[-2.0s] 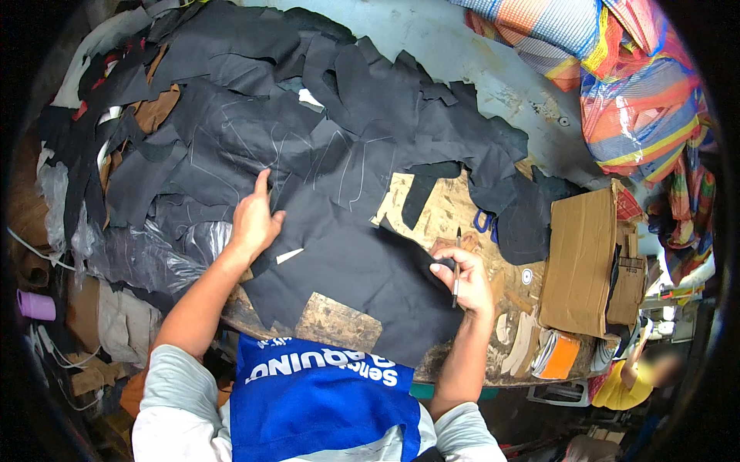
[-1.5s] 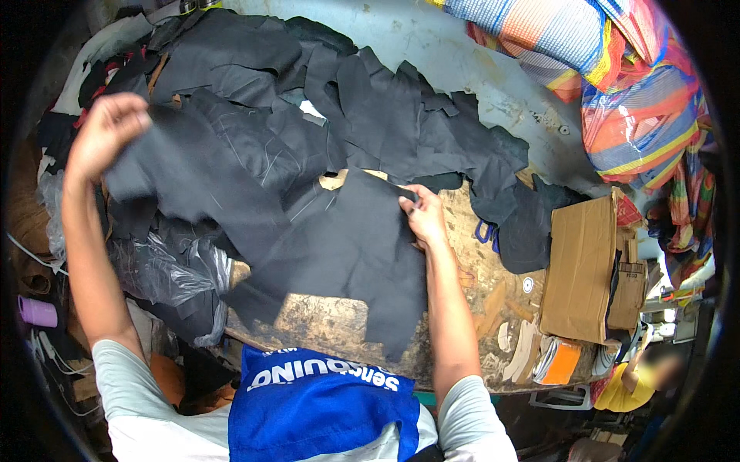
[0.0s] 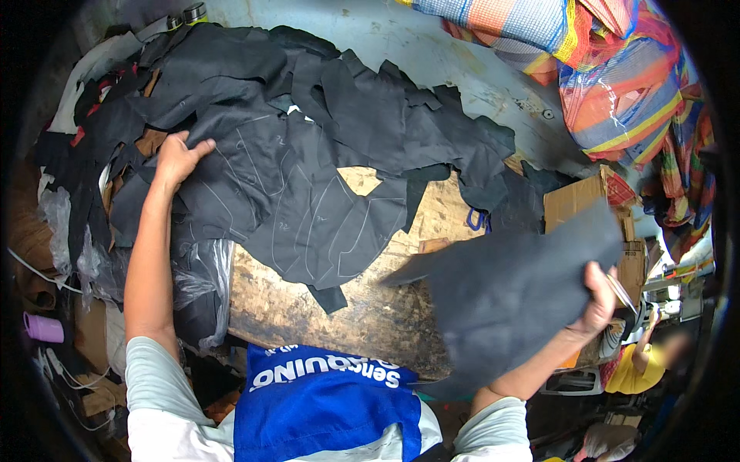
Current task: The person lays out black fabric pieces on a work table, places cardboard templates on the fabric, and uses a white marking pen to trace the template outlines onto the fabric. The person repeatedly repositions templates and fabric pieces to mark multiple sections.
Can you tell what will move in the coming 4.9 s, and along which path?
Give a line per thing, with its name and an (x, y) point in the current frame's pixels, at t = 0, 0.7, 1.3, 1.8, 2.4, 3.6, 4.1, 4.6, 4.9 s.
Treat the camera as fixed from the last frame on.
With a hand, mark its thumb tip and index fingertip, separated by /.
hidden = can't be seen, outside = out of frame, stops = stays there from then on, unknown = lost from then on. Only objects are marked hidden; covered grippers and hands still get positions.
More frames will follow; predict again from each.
black fabric piece with a rectangular notch: (515, 295) (556, 395) (554, 382) (551, 383) (563, 388) (384, 268) stops
black fabric piece with many traced outlines: (289, 196) (290, 195) (300, 200) (347, 197) (455, 234) (462, 258) (384, 257) (434, 257) (473, 271)
cardboard template, brown on one side and white on the other: (436, 245) (436, 245) (436, 245) (436, 245) hidden hidden (427, 254) (532, 260) (474, 245)
marking pen: (620, 292) (621, 415) (610, 419) (614, 403) (628, 407) (480, 269) (446, 267) (520, 281) (470, 295)
left hand: (211, 144)/(197, 141) (218, 144)/(203, 158) (222, 151)/(217, 128) (380, 123)/(385, 71) (374, 245)/(360, 167) (415, 319)/(420, 269) (348, 252)/(363, 244) (448, 313)/(449, 265) (383, 291)/(389, 253)
right hand: (587, 273)/(595, 241) (625, 388)/(624, 374) (614, 394)/(615, 377) (618, 376)/(615, 361) (631, 379)/(630, 362) (474, 268)/(481, 267) (433, 260)/(443, 252) (506, 265)/(513, 265) (451, 266)/(452, 263)

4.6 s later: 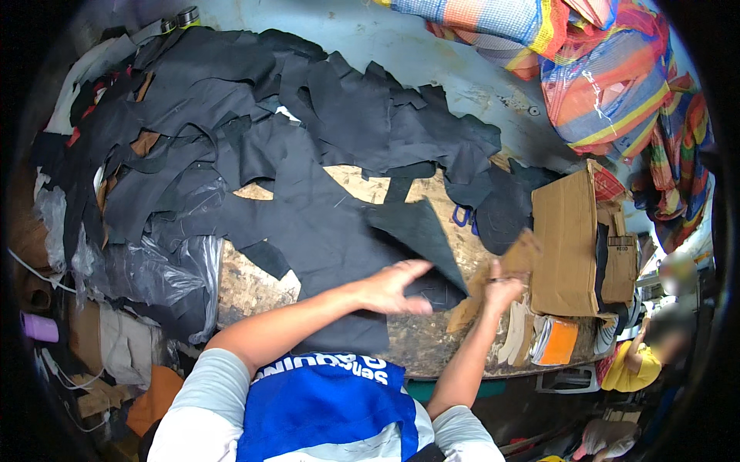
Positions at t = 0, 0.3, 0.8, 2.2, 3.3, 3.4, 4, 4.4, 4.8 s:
black fabric piece with many traced outlines: (414, 248) (455, 254) stops
cardboard template, brown on one side and white on the other: (520, 256) (461, 242) (411, 214) (473, 210) (367, 295) (363, 295) (361, 292) (354, 289) (369, 291)
marking pen: (509, 277) (457, 290) (418, 249) (460, 248) (403, 315) (400, 316) (395, 305) (390, 296) (348, 290)
left hand: (433, 307)/(434, 260) (368, 286)/(374, 249) (259, 225)/(243, 198) (292, 153)/(282, 122) (347, 315)/(355, 291) (360, 355)/(369, 336) (369, 358)/(370, 325) (371, 361)/(373, 330) (370, 362)/(369, 334)
right hand: (493, 261)/(501, 261) (437, 261)/(438, 259) (404, 248)/(414, 232) (449, 232)/(461, 224) (388, 303)/(392, 285) (383, 304)/(395, 284) (433, 277)/(431, 272) (360, 296)/(359, 285) (326, 299)/(329, 299)

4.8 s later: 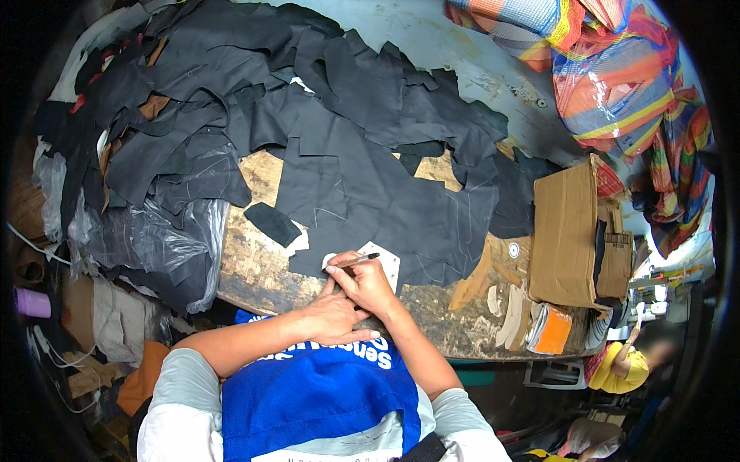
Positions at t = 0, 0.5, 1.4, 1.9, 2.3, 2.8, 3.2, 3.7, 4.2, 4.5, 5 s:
black fabric piece with a rectangular notch: (370, 219) (370, 219) (370, 219) (370, 219) (370, 219) (370, 219) (370, 219) (370, 219) (377, 228) (352, 237) (337, 241)
cardboard template, brown on one side and white on the other: (372, 266) (351, 266) (365, 265) (374, 266) (372, 268) (368, 284) (350, 292) (350, 269) (435, 285) (484, 286) (418, 262)
marking pen: (354, 261) (377, 245) (430, 261) (403, 301) (351, 288) (435, 290) (407, 274) (411, 275) (486, 306) (517, 321) (468, 296)
left hand: (372, 336)/(372, 309) (374, 337)/(376, 299) (375, 331)/(372, 283) (386, 274)/(381, 255) (382, 236)/(367, 252) (355, 309)/(372, 274) (338, 318)/(346, 288) (328, 272)/(327, 266) (340, 256)/(322, 224) (266, 248)/(268, 228) (255, 240)/(261, 214)
right hand: (332, 270)/(334, 270) (358, 247)/(362, 246) (407, 253)/(406, 256) (381, 299)/(383, 299) (332, 282)/(335, 276) (411, 275)/(411, 272) (386, 259)/(389, 259) (391, 260)/(394, 257) (467, 288)/(481, 279) (502, 303)/(518, 297) (442, 276)/(459, 263)

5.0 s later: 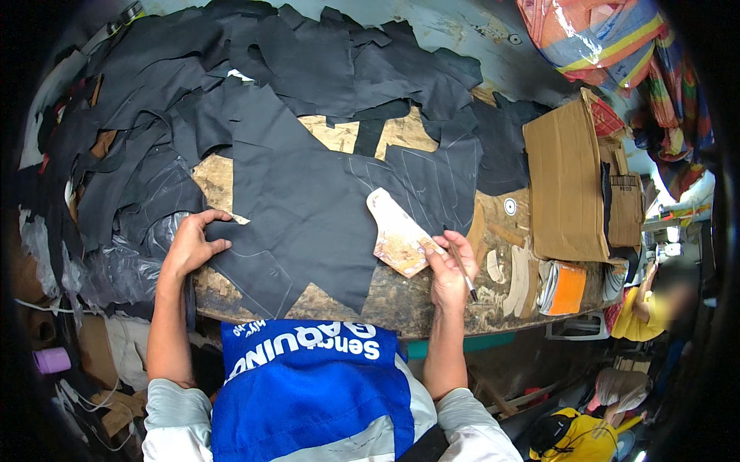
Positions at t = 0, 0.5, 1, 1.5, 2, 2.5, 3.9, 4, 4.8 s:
cardboard template, brown on one side and white on the other: (399, 237) (390, 242) (327, 259) (333, 260) (334, 260) (333, 261) (334, 261) (333, 260) (317, 255)
marking pen: (461, 268) (455, 271) (377, 278) (394, 277) (397, 275) (397, 276) (347, 274) (343, 271) (336, 241)
left hand: (224, 248)/(224, 220) (277, 295)/(273, 283) (354, 356)/(359, 321) (357, 360)/(368, 325) (356, 370)/(370, 340) (360, 366)/(371, 320) (355, 368)/(367, 318) (355, 368)/(368, 316) (363, 359)/(363, 294)
right hand: (429, 249)/(446, 231) (420, 253)/(436, 235) (360, 265)/(365, 251) (367, 272)/(377, 251) (372, 269)/(382, 247) (371, 271)/(383, 247) (327, 283)/(331, 281) (320, 276)/(323, 273) (316, 239)/(321, 239)

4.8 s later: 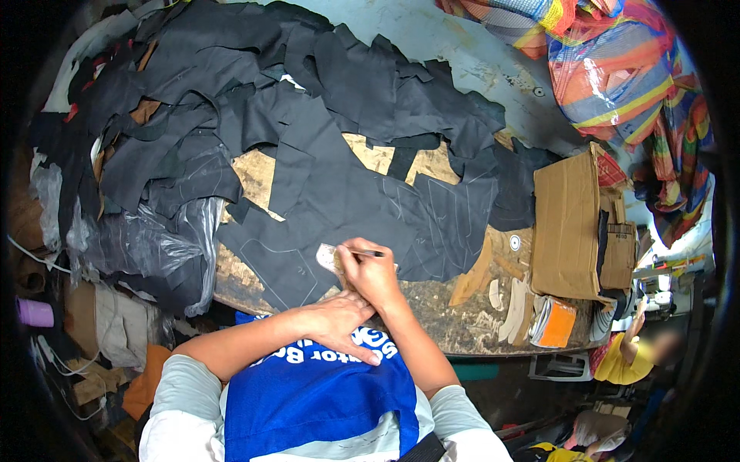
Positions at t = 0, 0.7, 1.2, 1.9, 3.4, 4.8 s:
cardboard template, brown on one side and white on the other: (341, 262) (358, 265) (359, 266) (383, 255) (375, 236) hidden
marking pen: (362, 252) (418, 280) (389, 314) (450, 311) (364, 237) (398, 213)
left hand: (372, 363)/(377, 304) (377, 309)/(387, 271) (372, 280)/(385, 253) (360, 257)/(365, 248) (378, 314)/(379, 266) unknown
right hand: (344, 247)/(348, 248) (401, 268)/(402, 271) (363, 306)/(365, 301) (434, 291)/(432, 285) (336, 240)/(338, 239) (381, 209)/(384, 215)

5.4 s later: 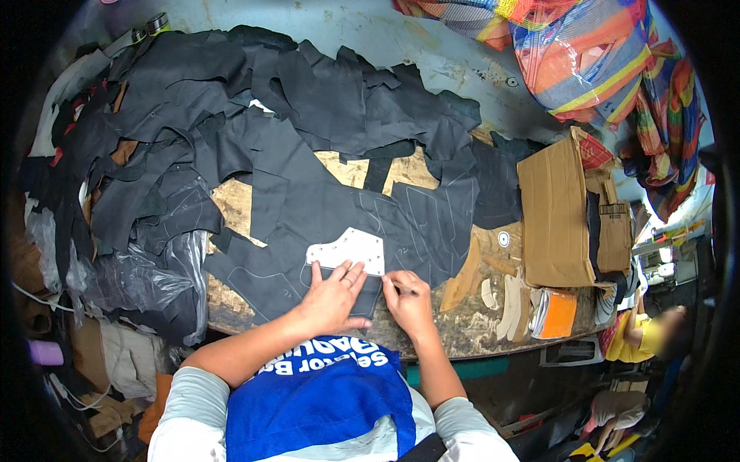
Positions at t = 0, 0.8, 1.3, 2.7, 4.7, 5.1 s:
black fabric piece with a rectangular notch: (310, 234) (310, 234) (310, 234) (338, 237) (285, 226) (285, 226)
cardboard template, brown on one side and white on the other: (350, 252) (361, 253) (347, 282) (266, 216) (312, 273) (306, 269)
marking pen: (402, 289) (427, 277) (397, 247) (411, 268) (375, 294) (367, 275)
left hand: (369, 319)/(361, 268) (352, 287)/(355, 248) (330, 311)/(329, 296) (233, 220)/(235, 222) (342, 345)/(339, 310) (343, 343)/(337, 305)
right hand: (384, 274)/(387, 274) (404, 264)/(406, 265) (374, 240)/(375, 242) (386, 236)/(398, 240) (355, 288)/(360, 278) (340, 268)/(335, 255)

